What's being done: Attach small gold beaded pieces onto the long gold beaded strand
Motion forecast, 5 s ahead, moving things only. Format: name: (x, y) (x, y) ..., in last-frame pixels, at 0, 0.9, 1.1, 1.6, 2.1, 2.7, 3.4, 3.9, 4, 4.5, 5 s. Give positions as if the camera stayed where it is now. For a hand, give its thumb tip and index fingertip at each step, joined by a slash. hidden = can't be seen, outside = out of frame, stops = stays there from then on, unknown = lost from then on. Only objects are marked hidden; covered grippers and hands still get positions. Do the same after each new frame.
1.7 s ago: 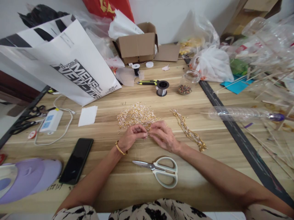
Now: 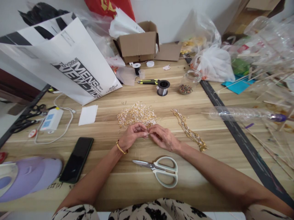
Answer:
right hand: (152, 136)/(149, 135) (151, 135)/(150, 135) (151, 135)/(150, 135) (151, 135)/(149, 131) (151, 135)/(146, 129) (152, 132)/(150, 133) stops

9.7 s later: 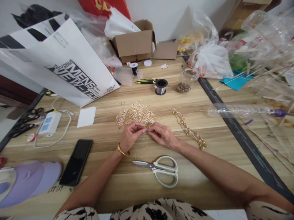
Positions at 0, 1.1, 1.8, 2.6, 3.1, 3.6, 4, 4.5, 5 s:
left hand: (147, 131)/(145, 128) (150, 139)/(151, 139) (146, 133)/(147, 129) (147, 134)/(147, 129) (147, 134)/(147, 130) (147, 134)/(146, 130) (148, 134)/(146, 132) (147, 130)/(146, 132) (148, 134)/(147, 131)
right hand: (150, 133)/(149, 134) (152, 129)/(148, 129) (156, 125)/(151, 121) (148, 140)/(145, 126) (150, 133)/(147, 131) (149, 134)/(147, 133) (149, 134)/(148, 134) (150, 133)/(148, 134) (150, 132)/(149, 134)

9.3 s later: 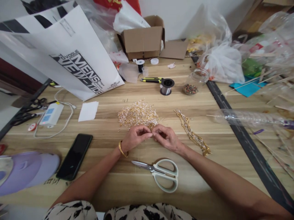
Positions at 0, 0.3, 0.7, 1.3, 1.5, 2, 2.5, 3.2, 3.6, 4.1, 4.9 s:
left hand: (153, 136)/(151, 136) (152, 136)/(151, 138) (152, 137)/(151, 137) (150, 134)/(148, 135) (150, 134)/(148, 135) (150, 137)/(148, 139) (150, 139)/(148, 141) (151, 137)/(149, 140) (151, 136)/(148, 138) (149, 132)/(146, 135) (152, 140)/(147, 141)
right hand: (153, 134)/(153, 136) (153, 135)/(153, 138) (153, 136)/(152, 139) (151, 135)/(151, 136) (152, 133)/(152, 135) (153, 134)/(153, 136) (151, 140)/(149, 141) (153, 138)/(149, 131) (153, 136)/(148, 134) (155, 139)/(153, 133) (152, 139)/(147, 137)

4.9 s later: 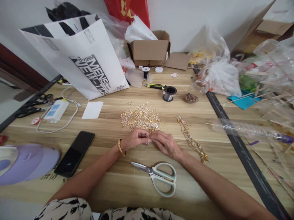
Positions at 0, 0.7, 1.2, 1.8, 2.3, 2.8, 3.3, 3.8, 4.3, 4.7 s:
left hand: (154, 142)/(149, 143) (152, 140)/(149, 142) (152, 140)/(148, 142) (153, 139)/(151, 140) (154, 142)/(151, 140) (152, 138)/(150, 139) (150, 134)/(148, 136) (152, 139)/(150, 141) (151, 140)/(151, 142) (152, 141)/(151, 142)

